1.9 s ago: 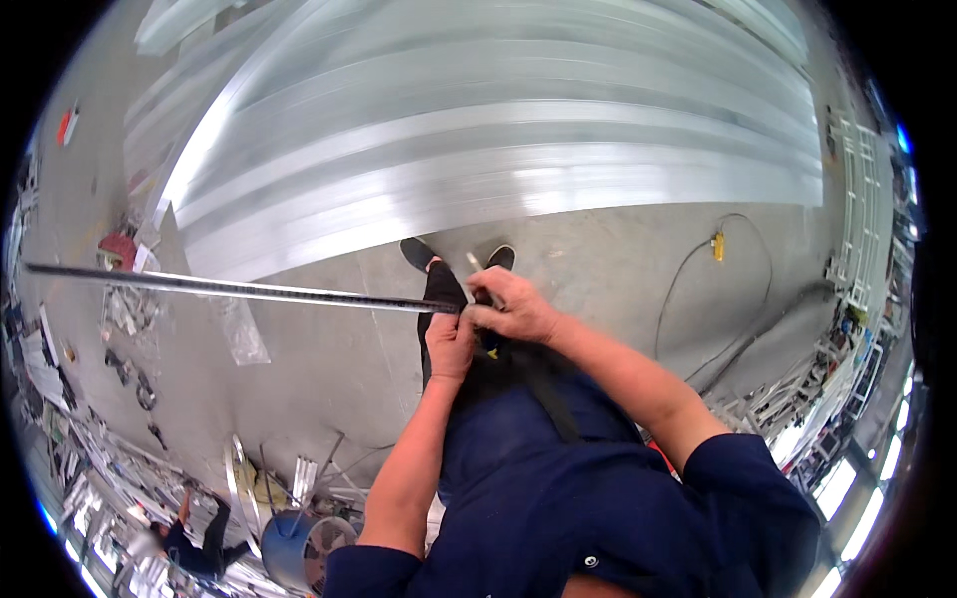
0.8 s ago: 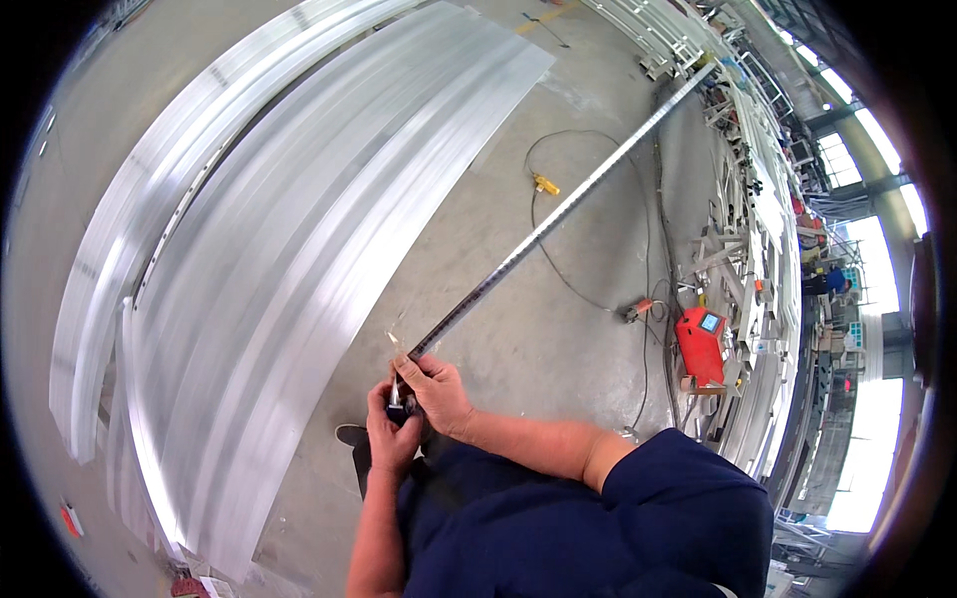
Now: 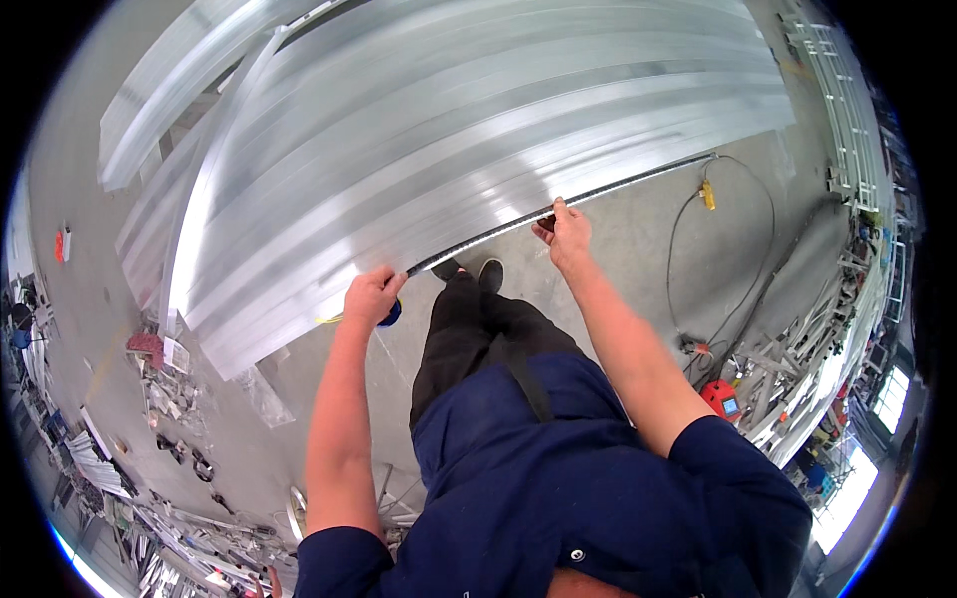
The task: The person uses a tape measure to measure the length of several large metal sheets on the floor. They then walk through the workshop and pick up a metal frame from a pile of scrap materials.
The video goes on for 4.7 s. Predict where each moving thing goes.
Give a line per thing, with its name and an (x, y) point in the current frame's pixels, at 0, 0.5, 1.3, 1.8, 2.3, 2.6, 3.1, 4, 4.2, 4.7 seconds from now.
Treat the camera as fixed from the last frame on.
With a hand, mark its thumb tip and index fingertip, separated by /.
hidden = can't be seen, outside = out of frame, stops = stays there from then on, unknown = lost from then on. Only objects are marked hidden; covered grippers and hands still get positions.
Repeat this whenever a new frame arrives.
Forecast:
blue and yellow tape measure: (389, 312) (396, 308) (405, 310) (389, 366) (408, 368) (430, 340) (458, 308) (495, 240) (488, 237) (483, 242)
thin marking pen: (547, 221) (560, 187) (567, 193) (515, 203) (440, 282) (411, 287) (441, 276) (479, 222) (471, 224) (467, 232)
left hand: (404, 277)/(393, 286) (406, 270)/(392, 279) (409, 269)/(397, 281) (370, 332)/(386, 337) (383, 339)/(398, 343) (402, 316)/(415, 314) (442, 295)/(454, 301) (314, 315)/(324, 321) stops
right hand: (558, 199)/(551, 208) (537, 217)/(551, 193) (543, 223)/(556, 200) (495, 239)/(497, 211) (440, 313)/(431, 284) (418, 333)/(412, 296) (444, 322)/(436, 291) (498, 247)/(489, 234) (494, 249)/(485, 236) (489, 257)/(480, 242)

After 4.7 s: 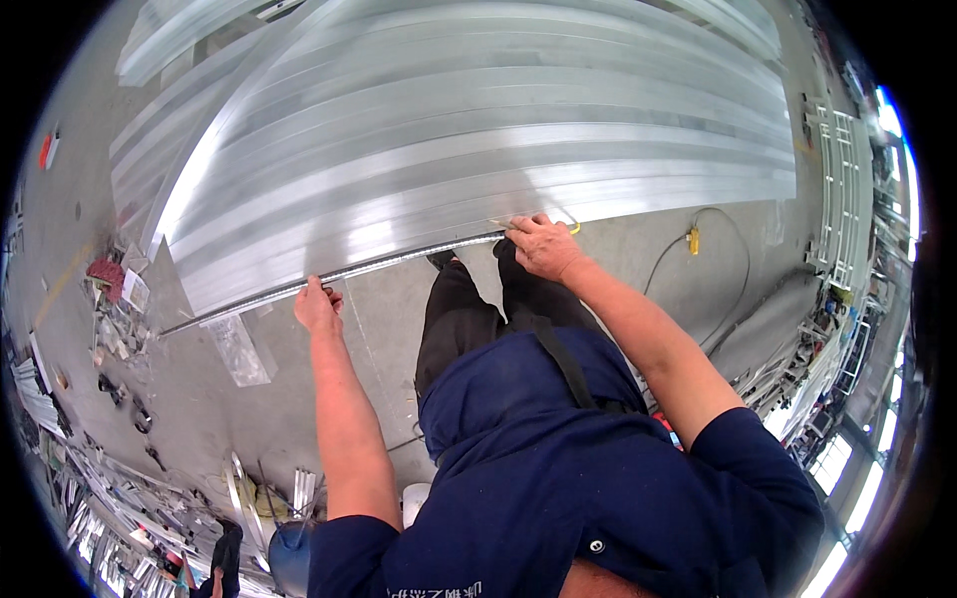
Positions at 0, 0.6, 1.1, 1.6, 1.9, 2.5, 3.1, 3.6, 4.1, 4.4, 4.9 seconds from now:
blue and yellow tape measure: (516, 236) (524, 239) (517, 234) (507, 250) (482, 294) (433, 292) (433, 281) (415, 277) (415, 278) (413, 277) (424, 278)
thin marking pen: (502, 223) (512, 228) (507, 220) (494, 229) (490, 232) (580, 240) (612, 230) (635, 223) (642, 223) (677, 221) (675, 217)
left hand: (314, 275)/(320, 283) (323, 274)/(337, 288) (324, 270)/(334, 278) (334, 270)/(347, 277) (469, 252)/(475, 259) (457, 259)/(447, 266) (456, 250)/(437, 255) (430, 244)/(410, 251) stops
right hand: (519, 251)/(513, 236) (534, 252)/(519, 234) (528, 244)/(517, 230) (511, 260)/(501, 239) (479, 272)/(484, 245) (587, 220)/(583, 226) (615, 218)/(609, 226) (645, 208)/(641, 212) (654, 209)/(649, 212) (687, 208)/(683, 210) (684, 203)/(680, 206)

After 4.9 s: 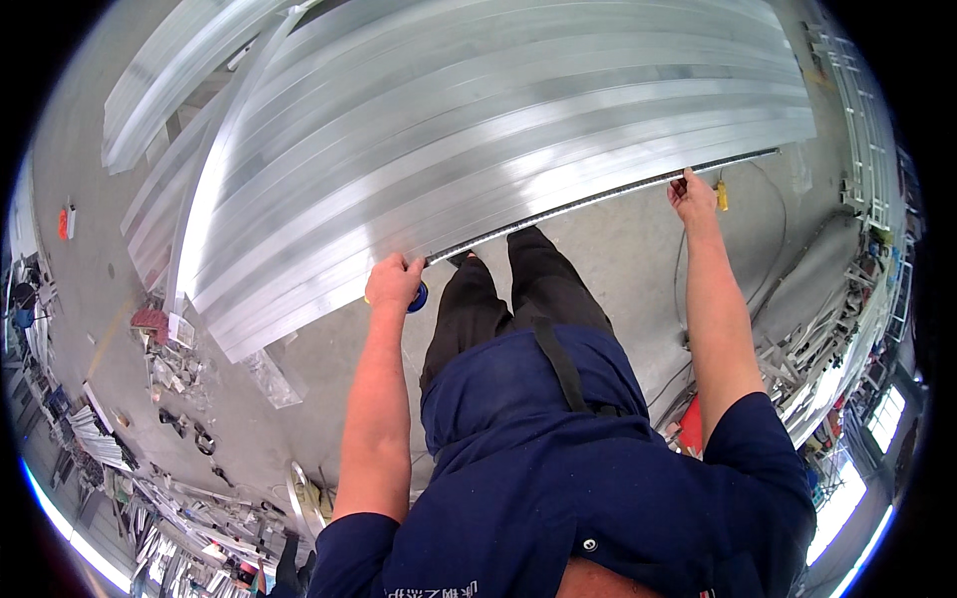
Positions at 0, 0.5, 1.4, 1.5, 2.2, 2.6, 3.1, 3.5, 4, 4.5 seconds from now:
blue and yellow tape measure: (416, 296) (409, 316) hidden hidden (373, 317) (375, 317) (379, 315) (387, 308) (386, 308) hidden
thin marking pen: (679, 185) (708, 179) (749, 172) (751, 164) (745, 146) (743, 157) (739, 159) (743, 165) (740, 155) (754, 176)
left hand: (421, 261)/(404, 274) (406, 280)/(388, 291) (379, 275)/(367, 283) (376, 280)/(366, 290) (370, 284)/(365, 294) (373, 283)/(368, 291) (377, 282)/(371, 291) (385, 274)/(382, 285) (385, 276)/(379, 284) (391, 269)/(382, 284)
right hand: (686, 168)/(682, 172) (647, 175)/(644, 179) (753, 170)/(746, 170) (754, 161)/(747, 162) (747, 142)/(742, 142) (747, 152)/(741, 155) (742, 153)/(737, 156) (747, 160)/(742, 163) (743, 150)/(737, 152) (758, 171)/(753, 170)

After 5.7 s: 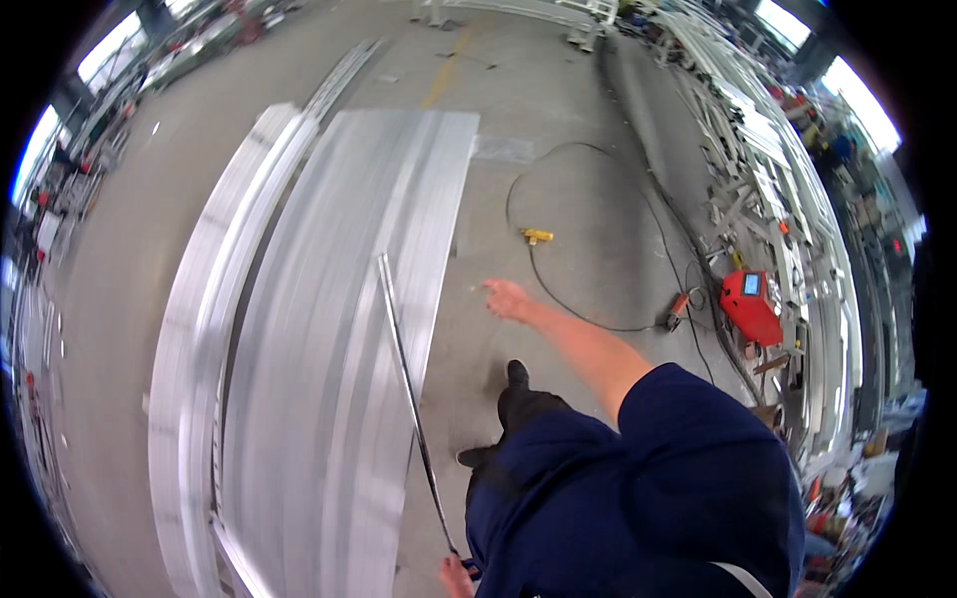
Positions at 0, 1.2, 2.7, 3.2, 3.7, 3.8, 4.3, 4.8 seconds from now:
blue and yellow tape measure: (470, 570) (520, 254) (687, 154) (697, 155) stops
thin marking pen: (480, 287) (675, 317) (716, 246) (731, 222) stops
left hand: (455, 552)/(459, 557) (531, 255)/(523, 256) (697, 164)/(688, 162) (705, 165)/(697, 162) stops
right hand: (489, 294)/(480, 291) (673, 324)/(667, 327) (722, 246)/(721, 262) (740, 232)/(733, 231) (734, 225)/(727, 223) unknown

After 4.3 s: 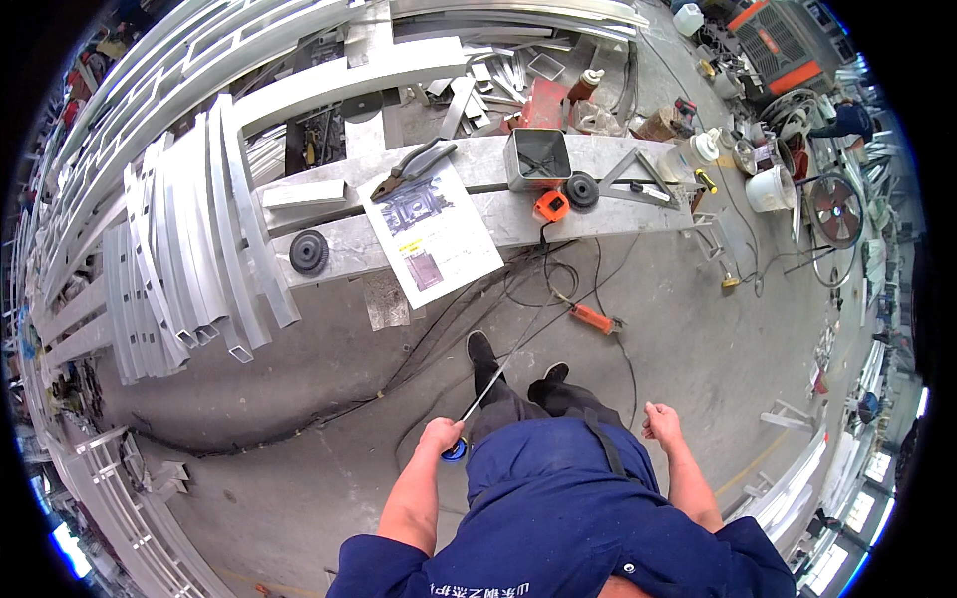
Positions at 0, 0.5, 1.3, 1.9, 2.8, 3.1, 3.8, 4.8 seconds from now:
blue and yellow tape measure: (455, 448) (453, 443) (454, 441) (453, 441) (451, 442) (454, 445) (487, 403) (711, 433)
thin marking pen: (644, 426) (644, 424) (640, 419) (638, 421) (635, 433) (633, 444) hidden (614, 536)
left hand: (462, 426)/(456, 432) (463, 421)/(455, 428) (463, 417)/(455, 424) (463, 416)/(454, 423) (462, 418)/(454, 427) (466, 422)/(458, 428) (506, 400)/(488, 393) (709, 447)/(705, 435)
right hand: (649, 404)/(645, 414) (649, 402)/(644, 412) (647, 396)/(642, 408) (644, 397)/(639, 409) (641, 410)/(636, 421) (641, 422)/(635, 432) (630, 463)/(616, 471) (617, 535)/(609, 532)

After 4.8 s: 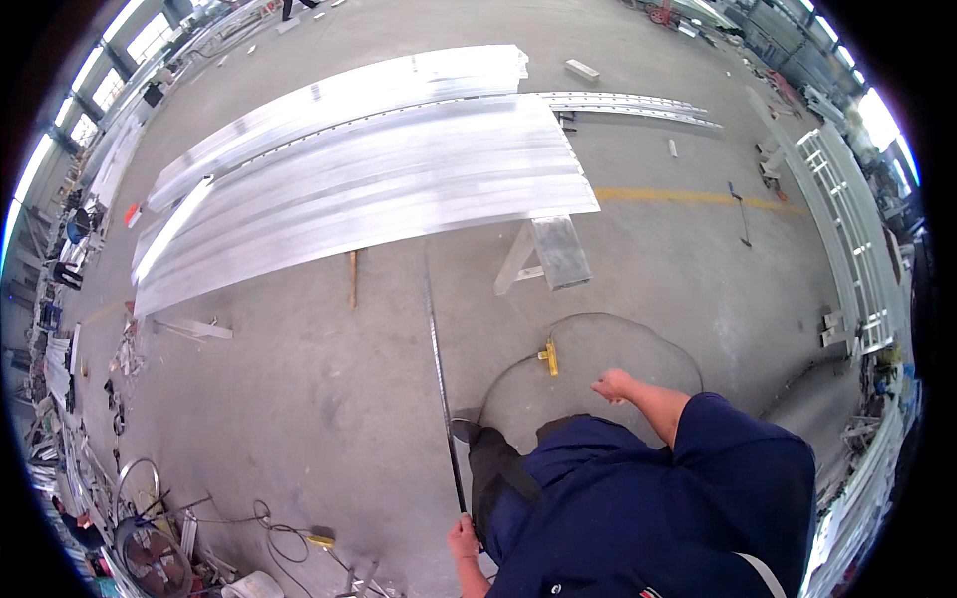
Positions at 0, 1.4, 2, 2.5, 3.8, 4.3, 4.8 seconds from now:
blue and yellow tape measure: (477, 538) (290, 265) (258, 252) (238, 260) (233, 285) (275, 272) (287, 271)
thin marking pen: (597, 384) (464, 372) (445, 291) (436, 242) (428, 250) stops
left hand: (468, 513)/(475, 526) (314, 251)/(305, 262) (281, 239)/(271, 250) (260, 247)/(252, 257) (254, 272)/(248, 281) (298, 260)/(289, 270) (313, 260)/(301, 271)
right hand: (596, 388)/(606, 396) (475, 356)/(469, 368) (441, 287)/(449, 294) (404, 256)/(433, 241) (417, 259)/(435, 246) stops

